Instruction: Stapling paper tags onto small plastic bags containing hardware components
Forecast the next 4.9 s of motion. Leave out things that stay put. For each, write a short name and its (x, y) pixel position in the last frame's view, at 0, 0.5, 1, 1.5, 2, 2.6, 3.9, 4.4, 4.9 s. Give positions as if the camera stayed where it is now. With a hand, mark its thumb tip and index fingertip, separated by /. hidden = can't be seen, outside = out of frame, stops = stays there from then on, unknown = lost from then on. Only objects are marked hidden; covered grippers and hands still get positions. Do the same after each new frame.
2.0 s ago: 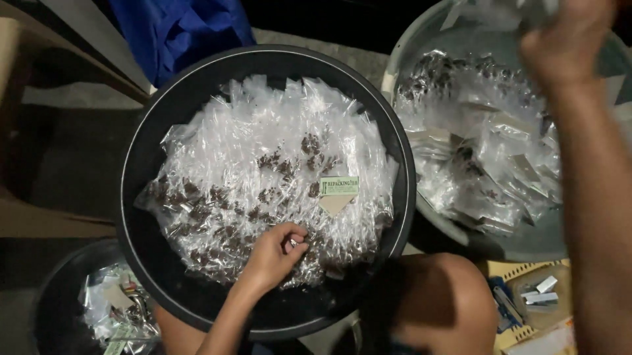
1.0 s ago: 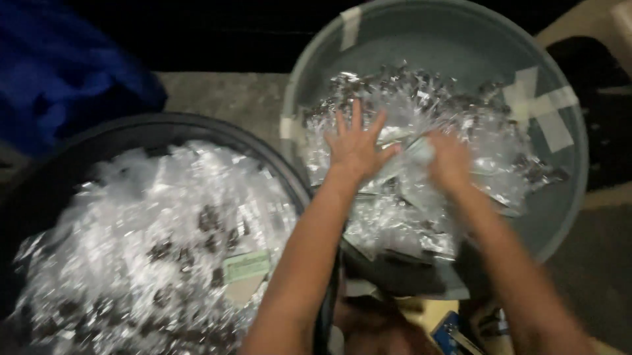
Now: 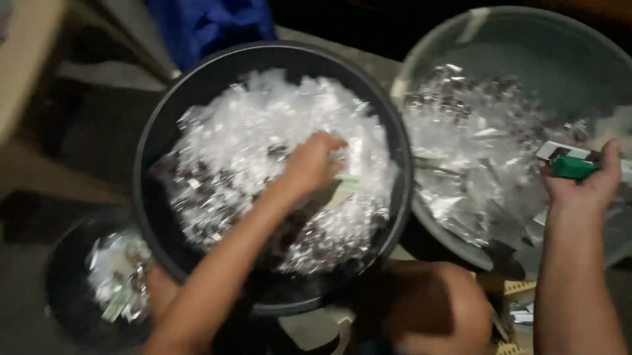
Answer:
green and white stapler: (570, 161) (432, 151) (384, 141) (477, 148) (480, 160) (456, 157) (373, 147) (356, 189) (382, 158)
green printed paper tag: (346, 184) (344, 189) (342, 134) (420, 138) (420, 150) (399, 152) (299, 141) (288, 192) (282, 189)
bunch of small plastic bags of hardware: hidden hidden hidden hidden hidden hidden (285, 187) (277, 223) (286, 221)
left hand: (340, 164)/(345, 148) (332, 186)/(333, 194) (311, 164)/(308, 151) (323, 83)/(313, 89) (318, 109)/(308, 107) (298, 94)/(297, 89) (308, 205)/(294, 179) (286, 206)/(284, 200) (289, 203)/(289, 179)
right hand: (600, 139)/(589, 144) (405, 146)/(415, 135) (354, 147)/(377, 137) (435, 145)/(463, 133) (439, 156)/(463, 145) (420, 159)/(440, 147) (327, 156)/(348, 146) (310, 196)/(334, 174) (384, 149)/(381, 133)

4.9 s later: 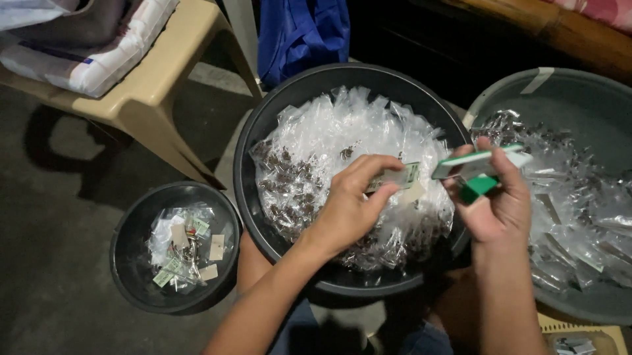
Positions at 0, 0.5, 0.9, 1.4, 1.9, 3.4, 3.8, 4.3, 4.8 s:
green and white stapler: (479, 168) (430, 176) (446, 181) (508, 185) (493, 181) (445, 167) (461, 182) (540, 193) (549, 199)
green printed paper tag: (397, 177) (392, 207) (388, 199) (453, 177) (442, 172) (398, 203) (397, 207) (490, 171) (513, 165)
bunch of small plastic bags of hardware: (393, 205) (399, 233) (393, 223) (433, 194) (431, 189) (409, 232) (397, 234) (450, 184) (473, 181)
left hand: (396, 191)/(405, 170) (408, 217)/(400, 206) (390, 207)/(388, 196) (393, 125)/(375, 116) (384, 126)/(377, 137) (410, 209)/(407, 200) (388, 209)/(386, 202) (354, 158)/(347, 150) (317, 161)/(306, 150)
right hand: (485, 159)/(480, 148) (421, 157)/(423, 174) (415, 191)/(427, 180) (471, 184)/(491, 177) (460, 181)/(469, 173) (440, 150)/(438, 170) (429, 182)/(439, 181) (504, 186)/(539, 183) (524, 180)/(558, 180)

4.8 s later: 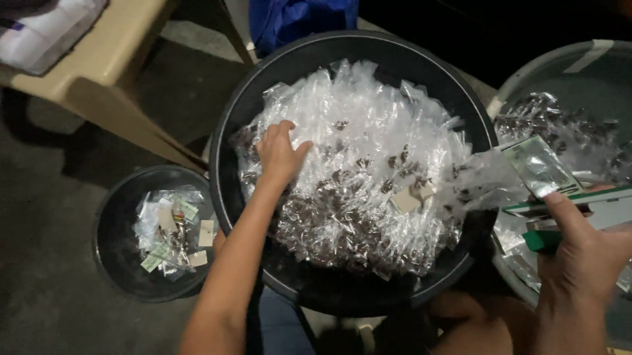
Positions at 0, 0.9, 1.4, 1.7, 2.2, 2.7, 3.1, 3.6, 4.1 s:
green and white stapler: (578, 215) (498, 189) (483, 175) (491, 194) (466, 195) (455, 153) (458, 162) (467, 164) (434, 201)
green printed paper tag: (538, 168) (434, 166) (400, 153) (417, 203) (404, 185) (393, 199) (386, 197) (383, 187) (389, 178)
bunch of small plastic bags of hardware: (486, 182) (414, 192) (374, 197) (382, 245) (374, 247) (393, 245) (390, 231) (382, 226) (387, 217)
left hand: (309, 144)/(296, 131) (346, 112)/(340, 116) (408, 204)/(389, 150) (435, 220)/(427, 224) (403, 198)/(416, 181) (410, 209)/(408, 192) (398, 211)/(387, 197) (383, 208)/(371, 189) (398, 230)/(362, 158)
right hand: (549, 189)/(594, 191) (455, 191)/(488, 183) (427, 175)/(455, 159) (422, 198)/(445, 182) (416, 187)/(445, 184) (440, 125)/(439, 147) (461, 131)/(454, 153) (462, 134)/(451, 153) (397, 209)/(417, 200)

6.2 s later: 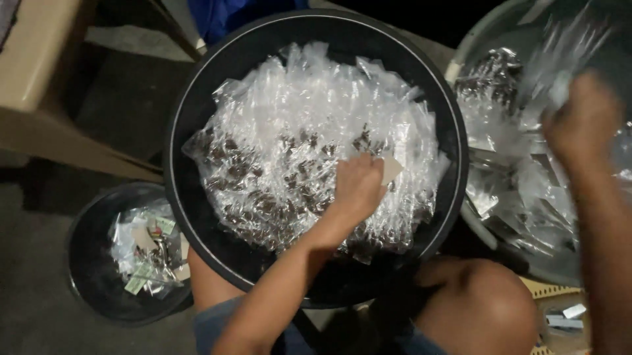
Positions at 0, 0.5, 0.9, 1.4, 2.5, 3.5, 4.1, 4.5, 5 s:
green and white stapler: (561, 94) (545, 130) (476, 153) (421, 155) (436, 163) (404, 165) (436, 191) (446, 172) (413, 159)
bunch of small plastic bags of hardware: (563, 54) (508, 107) hidden hidden hidden hidden hidden hidden hidden
green printed paper tag: hidden (399, 192) (373, 154) (368, 163) (398, 148) (345, 166) (342, 190) (342, 193) (342, 197)
bunch of small plastic bags of hardware: hidden hidden hidden hidden hidden (314, 204) (338, 228) (348, 221) (349, 226)
left hand: (383, 191)/(377, 172) (374, 190)/(388, 188) (364, 182)/(362, 169) (357, 188)/(348, 172) (314, 162)/(309, 149) (305, 168)/(305, 159) (349, 243)/(361, 211) (348, 200)/(343, 183) (352, 203)/(347, 190)
right hand: (556, 109)/(571, 94) (519, 134)/(538, 127) (436, 162)/(455, 142) (380, 167)/(400, 146) (403, 167)/(422, 147) (357, 173)/(376, 162) (378, 199)/(404, 177) (418, 140)/(425, 139) (375, 150)/(386, 158)

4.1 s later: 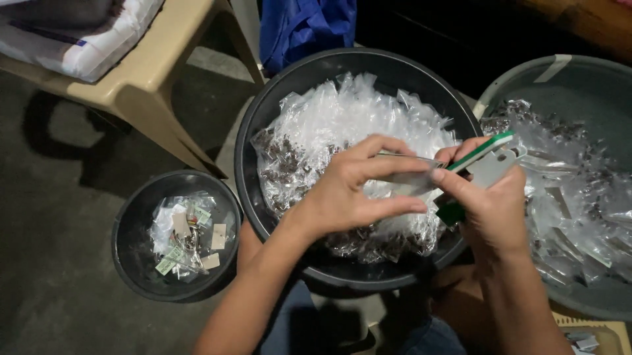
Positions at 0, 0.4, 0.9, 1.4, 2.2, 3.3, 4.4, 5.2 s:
green and white stapler: (479, 168) (486, 157) (450, 162) (491, 163) (434, 154) (471, 149) (502, 166) (482, 168)
green printed paper tag: (407, 160) (395, 175) (387, 187) (431, 163) (391, 156) (392, 173) (455, 150) (426, 158)
bunch of small plastic bags of hardware: (400, 189) (397, 199) (390, 212) (414, 186) (384, 182) (390, 199) (425, 173) (413, 186)
left hand: (411, 196)/(426, 168) (398, 182)/(398, 166) (395, 193)/(392, 182) (337, 137)/(327, 137) (388, 174)/(376, 163) (386, 176)/(384, 162) (337, 145)/(317, 143) (321, 141)/(320, 160)
right hand: (431, 173)/(454, 157) (468, 130)/(470, 133) (419, 151)/(426, 161) (452, 166)/(472, 158) (404, 160)/(417, 149) (459, 127)/(463, 134) (468, 165)/(487, 160) (448, 168)/(467, 158)

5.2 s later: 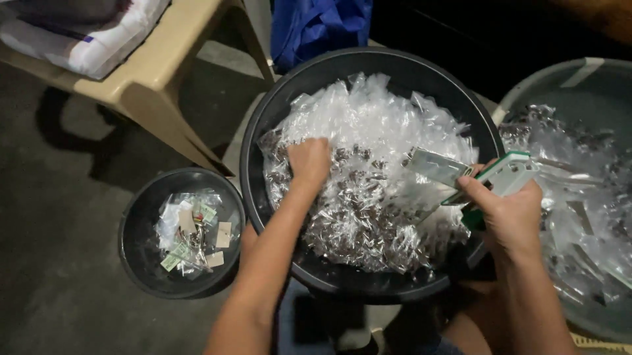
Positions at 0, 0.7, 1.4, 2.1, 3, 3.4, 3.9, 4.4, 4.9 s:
green and white stapler: (497, 180) (477, 152) (472, 176) (477, 157) (448, 157) (448, 158) (446, 162) (463, 181) (419, 201)
green printed paper tag: (437, 167) (400, 134) (410, 173) (406, 177) (398, 191) (400, 196) (404, 194) (396, 176) (393, 172)
bunch of small plastic bags of hardware: (423, 195) (397, 178) (397, 212) (405, 211) (401, 225) (403, 224) (407, 225) (396, 211) (392, 211)
left hand: (329, 143)/(327, 163) (408, 186)/(392, 171) (409, 185)/(418, 168) (416, 185)/(413, 177) (403, 198)/(399, 191) (409, 204)/(402, 196) (416, 205)/(407, 191) (390, 192)/(370, 175) (391, 206)/(379, 174)
right hand: (461, 179)/(482, 169) (422, 151)/(453, 141) (420, 174)/(450, 165) (488, 127)/(466, 137) (440, 130)/(443, 156) (438, 133)/(444, 155) (443, 137)/(439, 155) (425, 176)/(446, 176) (404, 199)/(416, 190)

